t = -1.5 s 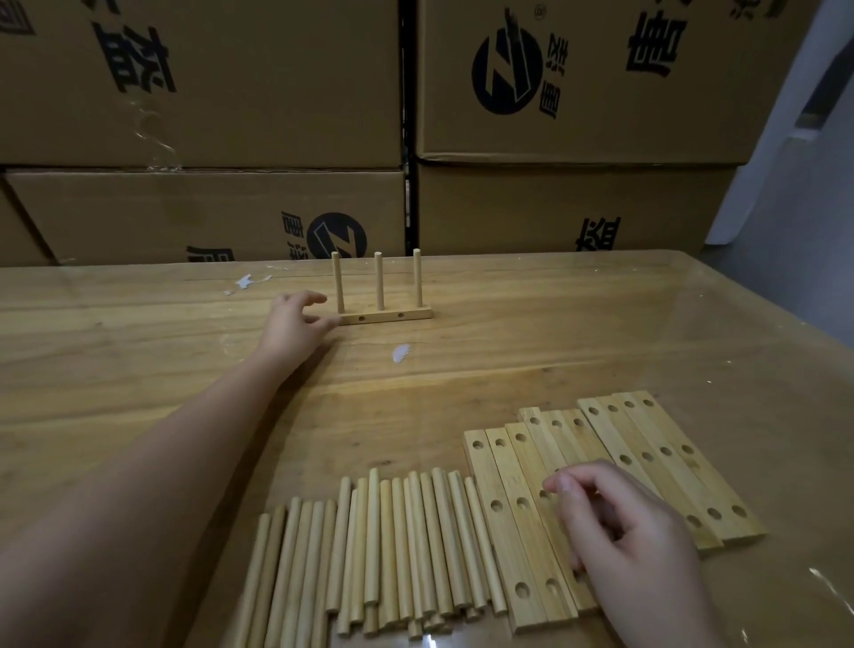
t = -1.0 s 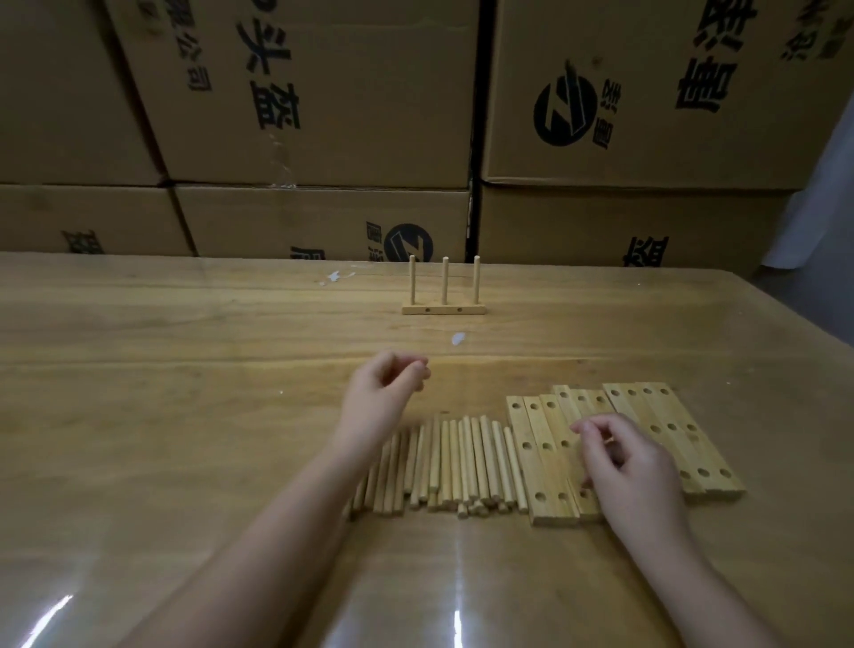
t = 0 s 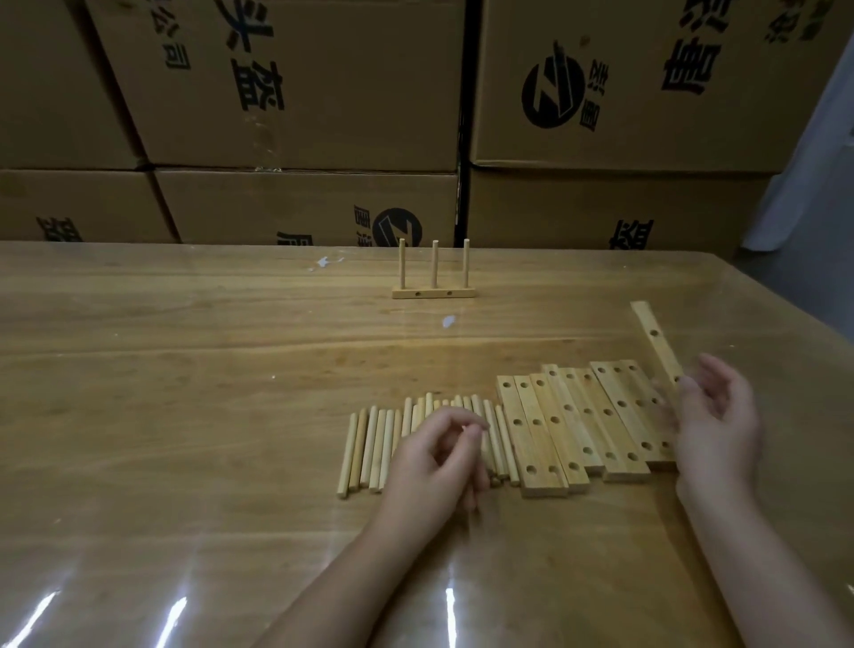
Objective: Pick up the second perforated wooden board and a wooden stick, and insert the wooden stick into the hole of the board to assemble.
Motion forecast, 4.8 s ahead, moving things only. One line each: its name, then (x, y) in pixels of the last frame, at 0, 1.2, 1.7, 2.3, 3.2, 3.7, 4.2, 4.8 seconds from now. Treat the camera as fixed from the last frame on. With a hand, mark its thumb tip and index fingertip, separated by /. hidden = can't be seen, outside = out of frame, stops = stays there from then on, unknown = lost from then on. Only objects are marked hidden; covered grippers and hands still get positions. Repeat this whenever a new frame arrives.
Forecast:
perforated wooden board: (666, 358) (446, 406) (438, 395) (438, 399) (458, 409) (473, 424) (479, 415) (485, 415)
wooden stick: hidden (498, 438) (500, 433) (544, 400) (557, 387) (542, 386) (550, 382) (557, 388)
left hand: (476, 430)/(492, 434) (439, 392)/(488, 402) (430, 387)/(478, 393) (430, 390)/(477, 398) (445, 396)/(491, 410) (476, 420)/(496, 391) (489, 431)/(498, 381) (493, 436)/(496, 380)
right hand: (688, 377)/(700, 349) (482, 470)/(482, 404) (491, 467)/(490, 409) (567, 395)/(563, 382) (555, 400)/(537, 379) (551, 401)/(543, 392) (566, 396)/(546, 372) (566, 398)/(558, 378)

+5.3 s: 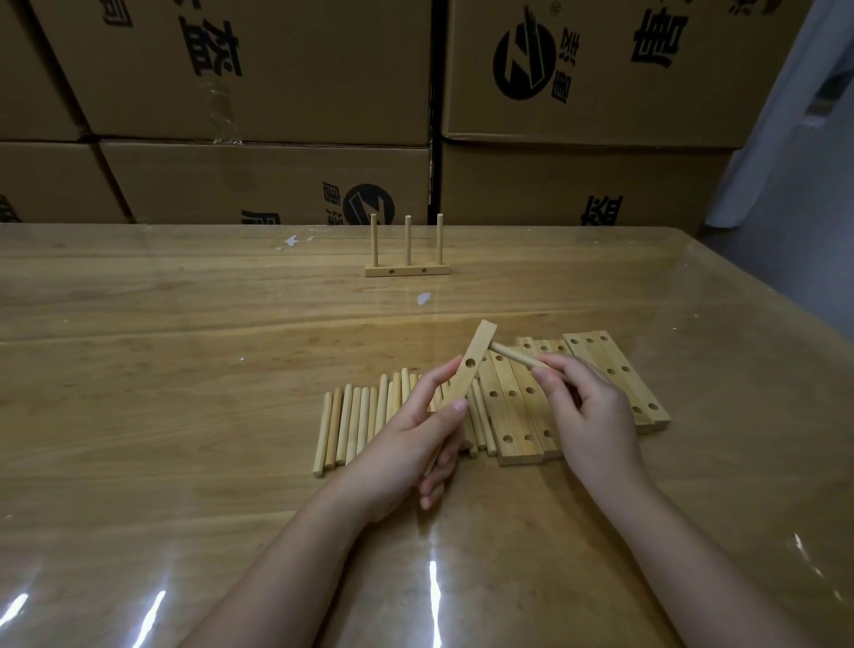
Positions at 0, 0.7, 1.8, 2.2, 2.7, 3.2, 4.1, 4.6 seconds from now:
perforated wooden board: (459, 387) (461, 391) (448, 387) (449, 388) (455, 392) (394, 364) (408, 373) (423, 382)
wooden stick: (530, 361) (532, 365) (523, 357) (525, 358) (529, 351) (432, 280) (454, 289) (490, 305)
wooden stick: hidden hidden hidden hidden hidden hidden (504, 355) (513, 390)
left hand: (470, 407)/(473, 354) (470, 407)/(472, 356) (458, 395)/(468, 351) (457, 395)/(470, 355) (455, 388)/(473, 356) (389, 357)/(418, 371) (403, 361)/(439, 378) (422, 368)/(461, 373)
right hand: (538, 370)/(531, 353) (539, 373)/(526, 365) (552, 363)/(539, 379) (554, 362)/(543, 386) (584, 346)/(559, 342) (460, 453)/(442, 411) (545, 362)/(527, 357) (531, 374)/(521, 359)

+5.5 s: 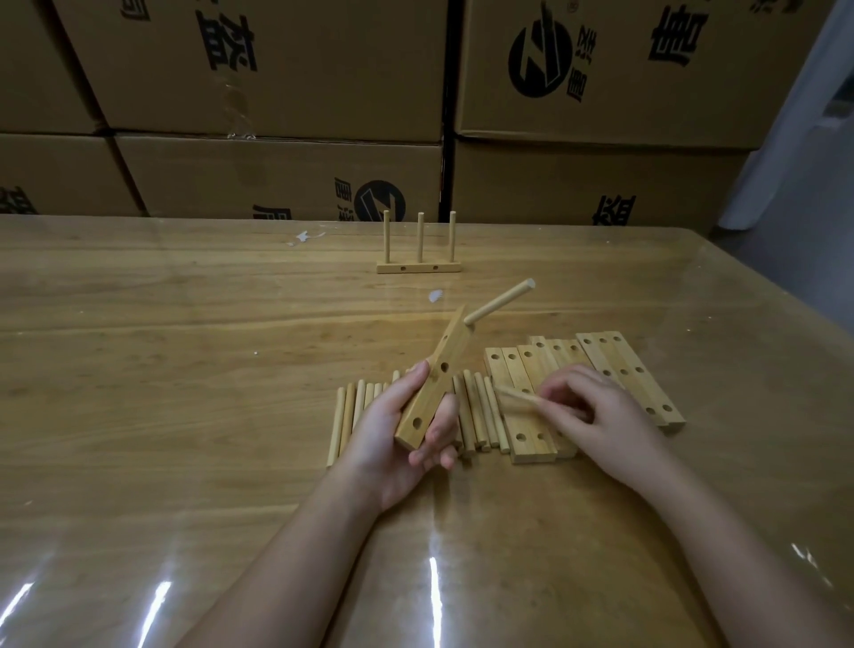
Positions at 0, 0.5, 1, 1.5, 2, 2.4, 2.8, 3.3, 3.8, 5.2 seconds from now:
perforated wooden board: (435, 377) (445, 382) (458, 388) (472, 392) (478, 395) (479, 398) (477, 394) (479, 397) (463, 382) (432, 366)
wooden stick: (499, 302) (514, 311) (517, 309) (508, 304) (516, 312) (516, 312) (514, 308) (515, 310) (473, 291) (424, 278)
wooden stick: (535, 401) (502, 388) (514, 379) (523, 375) (528, 377) (528, 377) (532, 371) (532, 374) (497, 337) (442, 308)
left hand: (432, 363)/(466, 363) (443, 368)/(482, 380) (459, 381)/(494, 399) (483, 398)/(499, 385) (487, 403)/(502, 387) (491, 405)/(506, 388) (486, 403)/(502, 388) (490, 408)/(501, 388) (465, 387)/(491, 377) (428, 368)/(464, 356)
right hand: (535, 405)/(531, 402) (506, 398)/(501, 391) (520, 387)/(514, 369) (539, 372)/(525, 358) (538, 375)/(525, 360) (535, 378)/(522, 356) (574, 353)/(563, 346) (577, 353)/(562, 356) (570, 351)/(555, 340) (553, 368)/(544, 358)

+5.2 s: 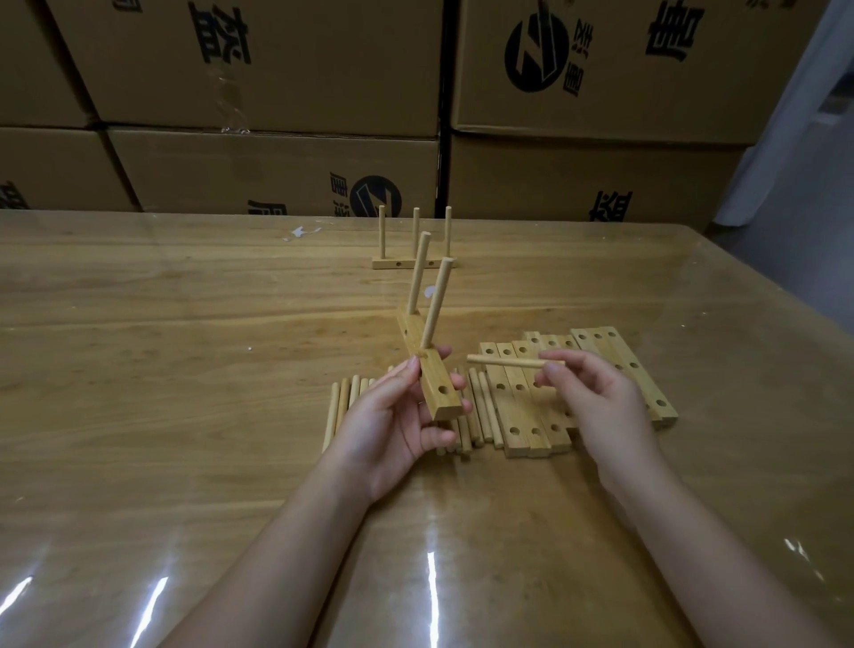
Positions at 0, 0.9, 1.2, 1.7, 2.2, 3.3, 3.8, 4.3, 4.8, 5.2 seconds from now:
perforated wooden board: (426, 361) (433, 361) (433, 362) (429, 358) (420, 354) (425, 359) (439, 369) (441, 369) (423, 361) (444, 362)
wooden stick: (418, 273) (423, 271) (424, 270) (404, 266) (389, 264) (406, 267) (429, 277) (436, 279) (390, 275) (393, 286)
wooden stick: (436, 303) (445, 305) (446, 306) (438, 304) (450, 304) (465, 311) (484, 326) (488, 331) (450, 307) (459, 303)
wooden stick: (514, 361) (546, 377) (541, 354) (529, 357) (538, 361) (537, 370) (540, 376) (536, 379) (511, 338) (523, 318)
left hand: (422, 363)/(458, 351) (432, 366)/(461, 350) (433, 366)/(463, 351) (432, 364)/(456, 345) (436, 368)/(445, 345) (444, 377)/(444, 349) (459, 389)/(460, 356) (460, 389)/(463, 358) (443, 375)/(445, 356) (429, 355)/(452, 348)
right hand: (547, 363)/(538, 353) (555, 350)/(546, 335) (539, 361)/(522, 334) (535, 369)/(525, 343) (561, 349)/(533, 351) (550, 356)/(530, 364) (545, 361)/(531, 372) (538, 366)/(524, 379) (492, 400)/(488, 381) (517, 377)/(511, 367)

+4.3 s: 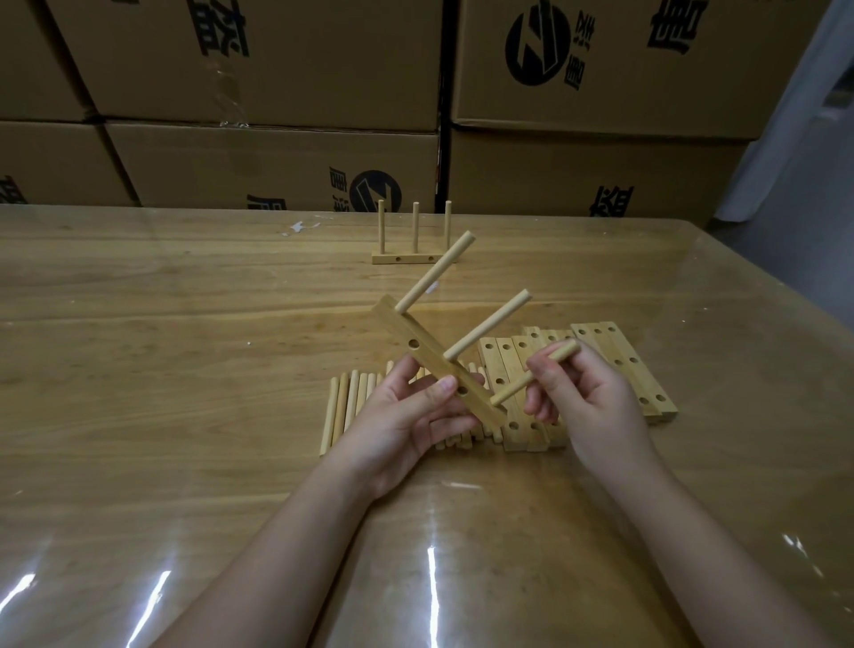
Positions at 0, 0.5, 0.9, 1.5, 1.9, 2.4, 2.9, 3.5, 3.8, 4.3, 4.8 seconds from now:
perforated wooden board: (440, 363) (422, 354) (443, 356) (447, 374) (445, 375) (448, 375) (444, 377) (483, 395) (507, 406) (508, 408) (485, 384)
wooden stick: (435, 273) (388, 268) (392, 280) (383, 311) (380, 313) (381, 315) (377, 315) (424, 329) (449, 346) (449, 349) (418, 332)
wooden stick: (487, 325) (449, 301) (458, 296) (446, 316) (445, 317) (447, 317) (442, 318) (494, 341) (521, 354) (523, 357) (488, 328)
wooden stick: (535, 373) (510, 332) (523, 311) (513, 319) (513, 319) (516, 319) (512, 321) (562, 345) (594, 356) (595, 360) (558, 325)
left hand: (459, 383)/(462, 352) (442, 369)/(444, 350) (428, 349)/(451, 343) (376, 326)/(401, 324) (376, 329)/(397, 333) (374, 330)/(403, 343) (372, 327)/(401, 328) (416, 343)/(443, 353) (449, 351)/(470, 368) (455, 356)/(474, 372) (416, 343)/(440, 351)
right hand: (537, 359)/(523, 373) (491, 394)/(487, 375) (516, 371)/(510, 361) (521, 375)/(513, 362) (519, 376)/(511, 359) (521, 375)/(517, 357) (518, 377)/(511, 360) (524, 381)/(515, 359) (517, 385)/(520, 334) (509, 389)/(516, 341) (528, 389)/(526, 338)

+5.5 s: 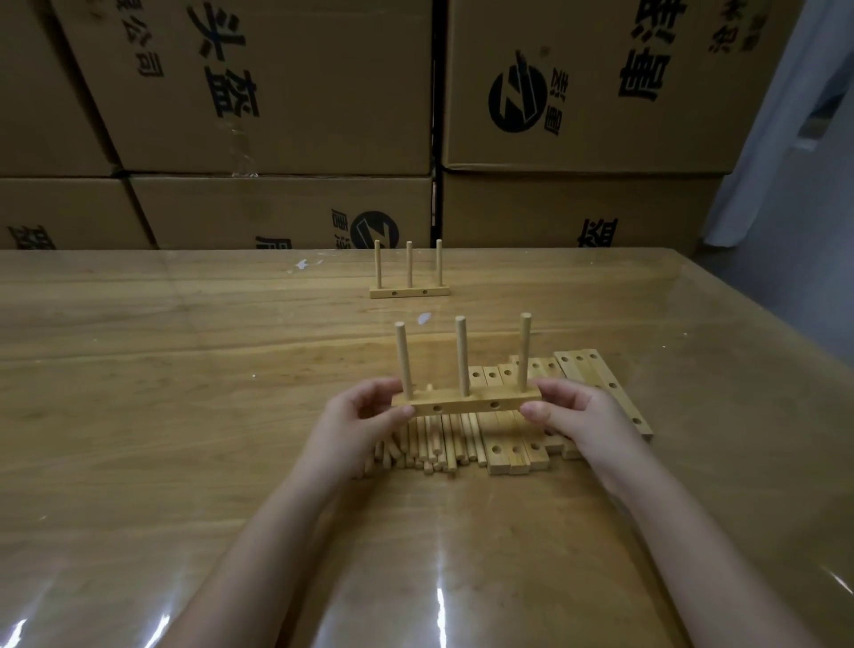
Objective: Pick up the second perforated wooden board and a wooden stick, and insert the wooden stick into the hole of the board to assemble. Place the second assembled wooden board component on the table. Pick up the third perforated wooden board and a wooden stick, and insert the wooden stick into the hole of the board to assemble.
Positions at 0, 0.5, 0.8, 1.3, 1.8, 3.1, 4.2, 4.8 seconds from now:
perforated wooden board: (466, 401) (446, 372) (415, 331) (415, 320) (408, 303) (412, 298) (416, 292) (416, 292)
wooden stick: (404, 359) (389, 326) (369, 297) (376, 295) (373, 277) (379, 271) (381, 263) (381, 263)
wooden stick: (463, 355) (446, 327) (413, 295) (414, 292) (408, 275) (411, 270) (414, 263) (414, 263)
wooden stick: (524, 351) (504, 326) (455, 291) (448, 290) (440, 275) (442, 270) (448, 263) (448, 263)
left hand: (408, 410)/(408, 380) (395, 376)/(392, 350) (376, 336)/(368, 314) (382, 322)/(376, 309) (381, 304)/(373, 294) (391, 298)/(373, 296) (436, 400)/(448, 418) (434, 400)/(436, 420)
right hand: (519, 409)/(521, 376) (518, 399)/(515, 373) (504, 413)/(496, 416) (504, 412)/(497, 421) (500, 416)/(493, 424) (500, 415)/(494, 423) (500, 412)/(494, 420) (509, 404)/(502, 409)

